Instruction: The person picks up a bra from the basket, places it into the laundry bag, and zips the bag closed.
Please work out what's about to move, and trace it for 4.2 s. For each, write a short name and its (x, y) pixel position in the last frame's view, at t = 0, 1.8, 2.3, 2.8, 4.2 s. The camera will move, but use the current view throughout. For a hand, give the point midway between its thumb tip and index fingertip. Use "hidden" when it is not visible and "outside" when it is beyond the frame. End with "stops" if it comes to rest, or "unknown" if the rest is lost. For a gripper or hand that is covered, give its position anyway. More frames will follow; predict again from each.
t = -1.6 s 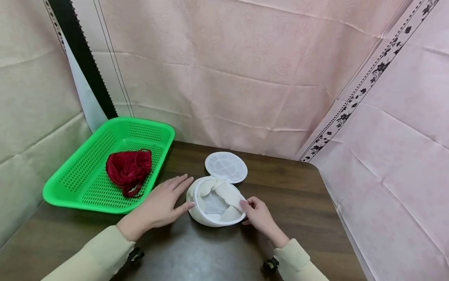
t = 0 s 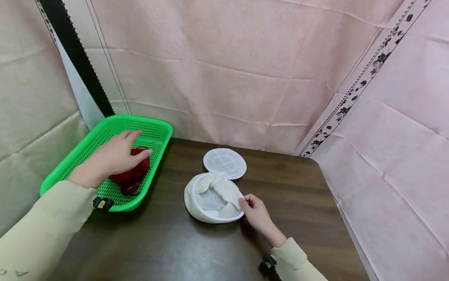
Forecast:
red bra: (132, 175) hidden hidden hidden (170, 144)

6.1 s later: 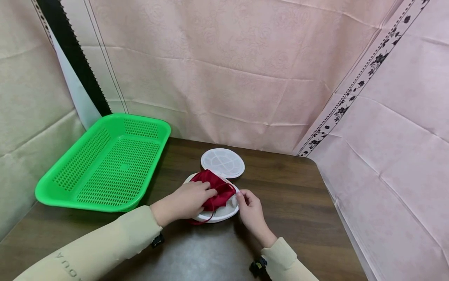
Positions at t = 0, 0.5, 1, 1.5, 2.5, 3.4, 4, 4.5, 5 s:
red bra: (216, 190) (214, 196) (214, 198) (214, 199) (215, 198) (210, 199) (206, 197) (209, 201) (212, 201)
left hand: (209, 202) (208, 209) (206, 209) (209, 204) (209, 209) (208, 196) (199, 192) (203, 196) (207, 197)

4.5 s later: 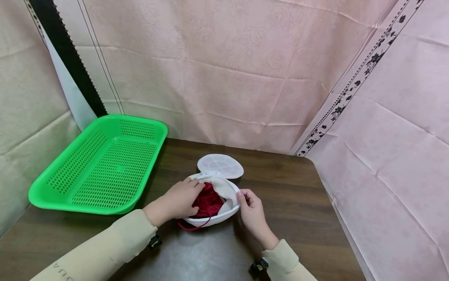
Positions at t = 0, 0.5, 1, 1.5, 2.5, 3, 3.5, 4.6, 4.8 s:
red bra: (207, 201) (209, 202) (202, 201) (202, 201) (208, 197) (208, 200) (205, 199) (202, 192) (202, 192)
left hand: (200, 197) (204, 198) (190, 198) (187, 206) (203, 190) (200, 202) (194, 187) (182, 176) (180, 174)

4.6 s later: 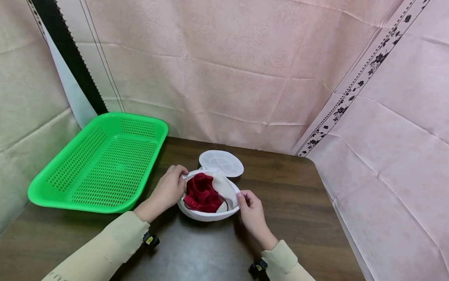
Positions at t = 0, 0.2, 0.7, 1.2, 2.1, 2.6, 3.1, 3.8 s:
left hand: (183, 176) (180, 173) (200, 190) (202, 202) (193, 200) (197, 194) stops

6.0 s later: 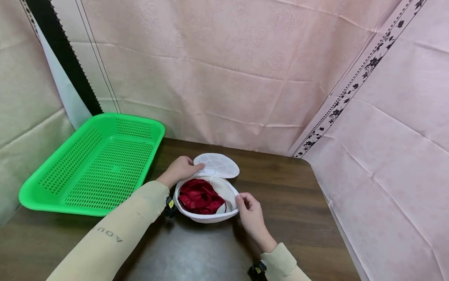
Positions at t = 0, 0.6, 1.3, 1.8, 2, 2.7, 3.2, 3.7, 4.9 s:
left hand: (196, 166) (197, 166) (198, 157) (198, 155) (198, 157) (193, 167) (191, 169) (188, 176) (186, 179)

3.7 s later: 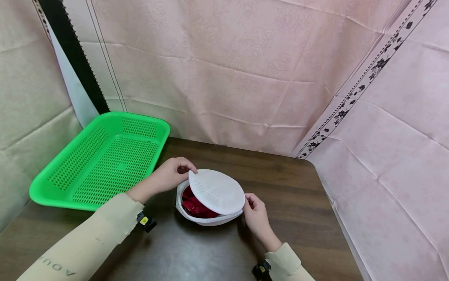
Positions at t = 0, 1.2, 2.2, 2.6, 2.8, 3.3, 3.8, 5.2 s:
white mesh laundry bag: (211, 197) (209, 200) (205, 204) (206, 204) (206, 204) (206, 205) (206, 206) (205, 209)
left hand: (193, 174) (191, 178) (199, 187) (202, 185) (204, 180) (207, 176) (209, 175) (210, 180)
right hand: (239, 199) (239, 194) (229, 203) (229, 203) (231, 199) (229, 194) (229, 189) (219, 182)

